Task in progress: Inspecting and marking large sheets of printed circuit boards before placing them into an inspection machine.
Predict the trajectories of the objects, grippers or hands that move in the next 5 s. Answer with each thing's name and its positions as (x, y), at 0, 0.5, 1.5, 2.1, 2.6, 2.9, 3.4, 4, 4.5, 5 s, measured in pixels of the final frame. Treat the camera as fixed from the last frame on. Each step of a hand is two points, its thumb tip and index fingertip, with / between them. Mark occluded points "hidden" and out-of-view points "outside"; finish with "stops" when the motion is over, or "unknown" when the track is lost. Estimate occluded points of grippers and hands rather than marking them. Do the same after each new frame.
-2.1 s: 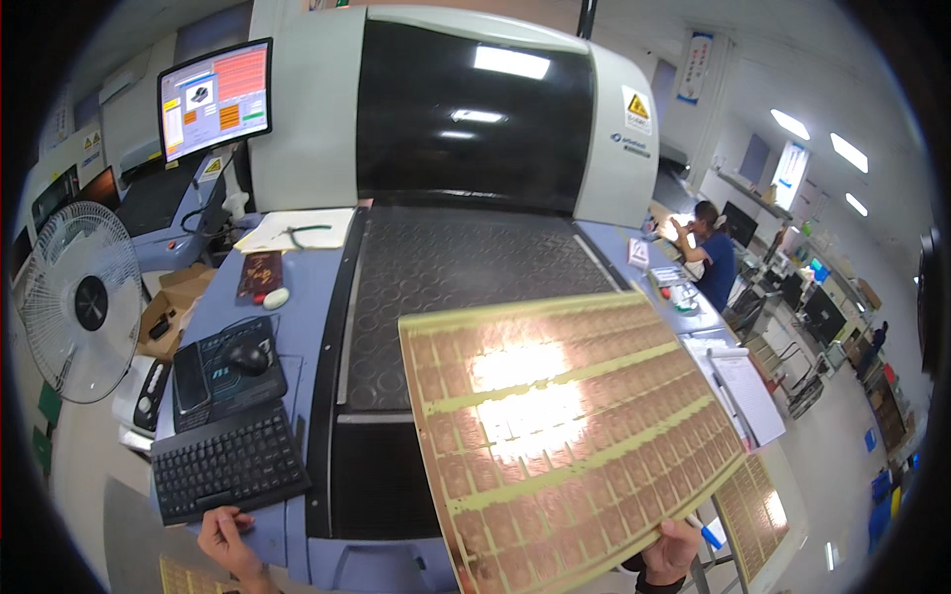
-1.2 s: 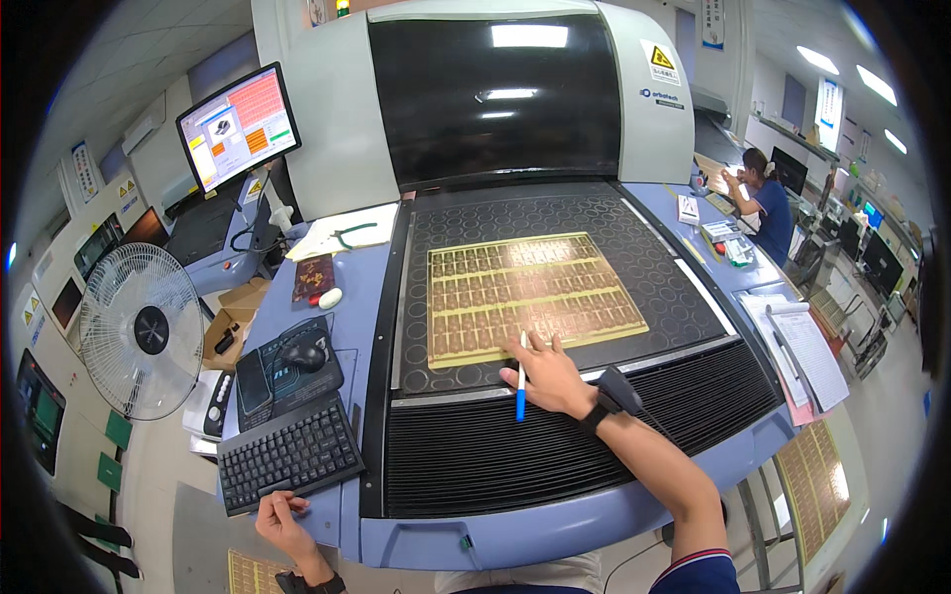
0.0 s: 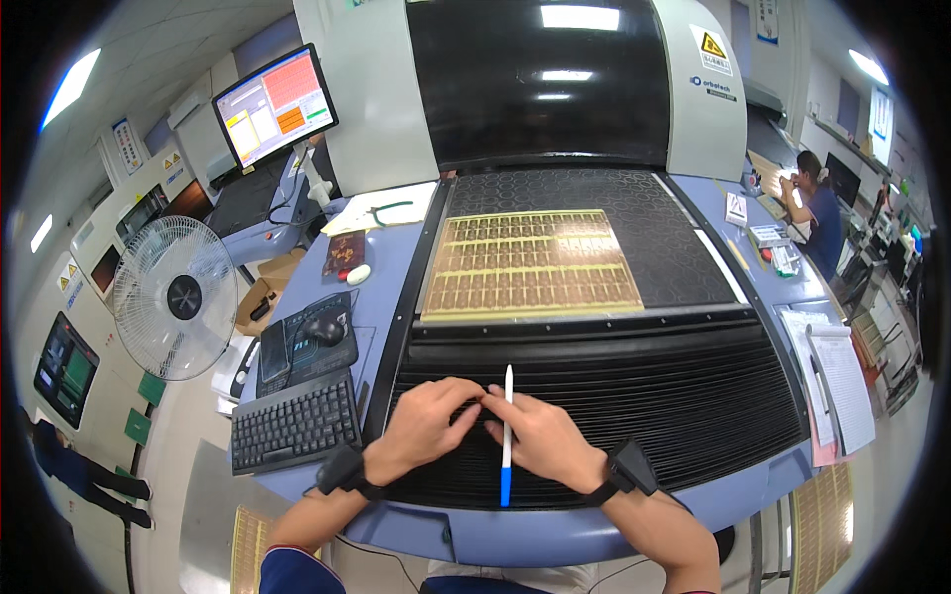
white marker pen with blue cap: (507, 435) (508, 454) stops
left hand: (476, 407)/(478, 391) (481, 431)/(487, 416) (468, 423)/(480, 410) stops
right hand: (492, 427)/(488, 400) (488, 442)/(483, 425) (490, 443)/(478, 418) (489, 442)/(477, 420) (487, 438)/(478, 418) (490, 436)/(480, 415) (491, 438)/(481, 421) (490, 442)/(480, 419) (489, 439)/(478, 419) (485, 445)/(477, 423)

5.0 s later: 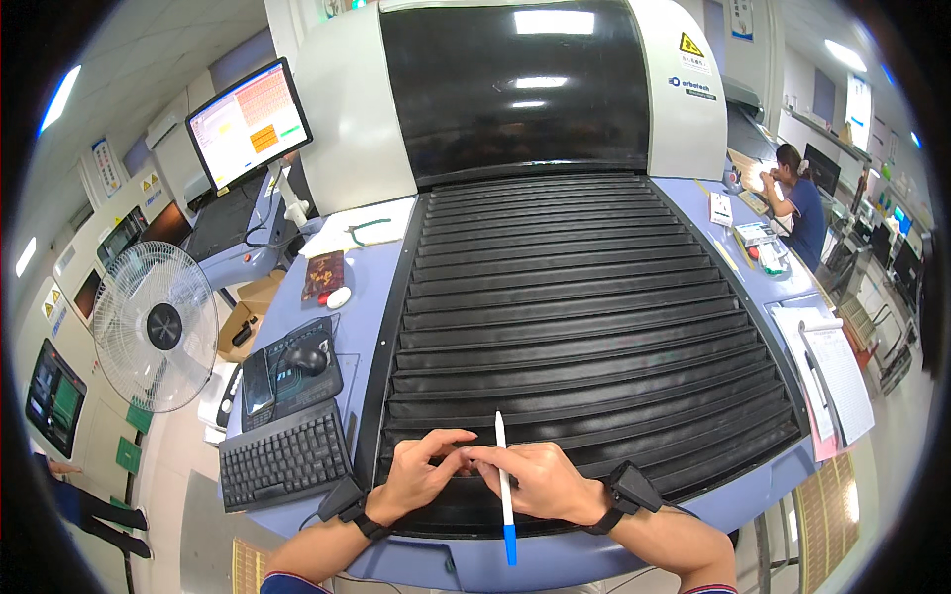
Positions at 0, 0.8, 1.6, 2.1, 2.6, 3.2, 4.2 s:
copper circuit board sheet: hidden hidden hidden hidden hidden (505, 227) (546, 182)
white marker pen with blue cap: (505, 487) (509, 488) (510, 487) (514, 482) (517, 482) (512, 482) (642, 361)
left hand: (465, 451)/(470, 433) (466, 454)/(471, 446) (462, 452)/(469, 444) (467, 454)/(471, 440) (465, 454)/(471, 445) (453, 442)/(460, 434) (446, 443)/(415, 377)
right hand: (482, 472)/(472, 450) (483, 473)/(469, 447) (482, 471)/(470, 445) (487, 466)/(475, 444) (483, 469)/(468, 445) (482, 471)/(465, 436) (604, 316)/(608, 303)

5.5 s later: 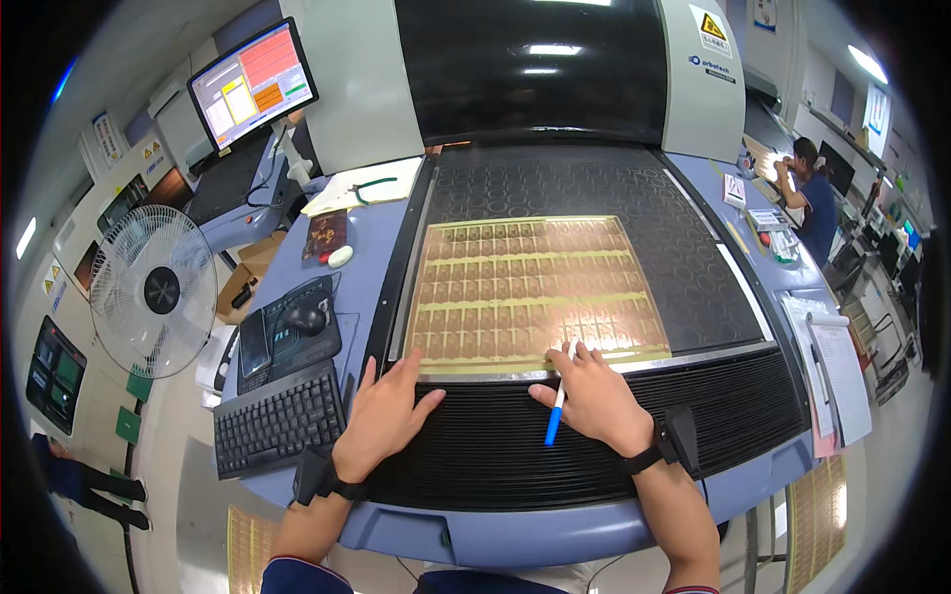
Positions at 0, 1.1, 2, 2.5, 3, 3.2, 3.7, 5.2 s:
white marker pen with blue cap: (560, 395) (543, 391) (541, 392) (542, 393) (551, 394) (550, 386) (527, 434) (544, 444)
left hand: (439, 395)/(415, 352) (264, 461)/(252, 447) (261, 468)/(251, 451) (262, 468)/(247, 449) (270, 462)/(244, 444) (357, 418)/(346, 391) (476, 412)/(481, 402) (466, 400)/(475, 397)
right hand: (537, 388)/(557, 356) (522, 390)/(544, 358) (524, 388)/(546, 357) (523, 392)/(545, 359) (532, 393)/(548, 355) (527, 385)/(532, 351) (495, 424)/(486, 406) (494, 457)/(469, 396)

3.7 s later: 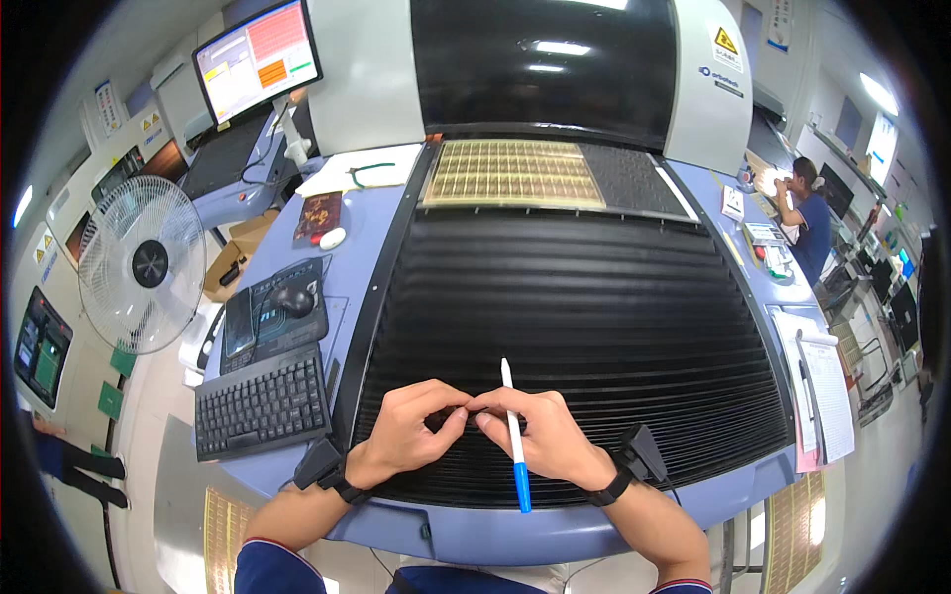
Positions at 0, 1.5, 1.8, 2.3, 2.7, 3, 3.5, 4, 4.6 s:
white marker pen with blue cap: (514, 434) (532, 445) (533, 445) (518, 454) (563, 433) (572, 421) (568, 391) (559, 404) (497, 395)
left hand: (463, 407)/(469, 397) (454, 394)/(463, 392) (450, 387)/(457, 385) (448, 381)/(457, 379) (424, 373)/(433, 363) (457, 411)/(463, 396) (465, 418)/(469, 404) (478, 456)/(477, 434) (439, 433)/(444, 419)
right hand: (482, 421)/(473, 402) (479, 455)/(458, 391) (478, 453)/(457, 386) (471, 455)/(457, 380) (498, 417)/(493, 358) (510, 407)/(494, 360) (529, 383)/(494, 367) (513, 427)/(483, 381) (470, 419)/(440, 382)

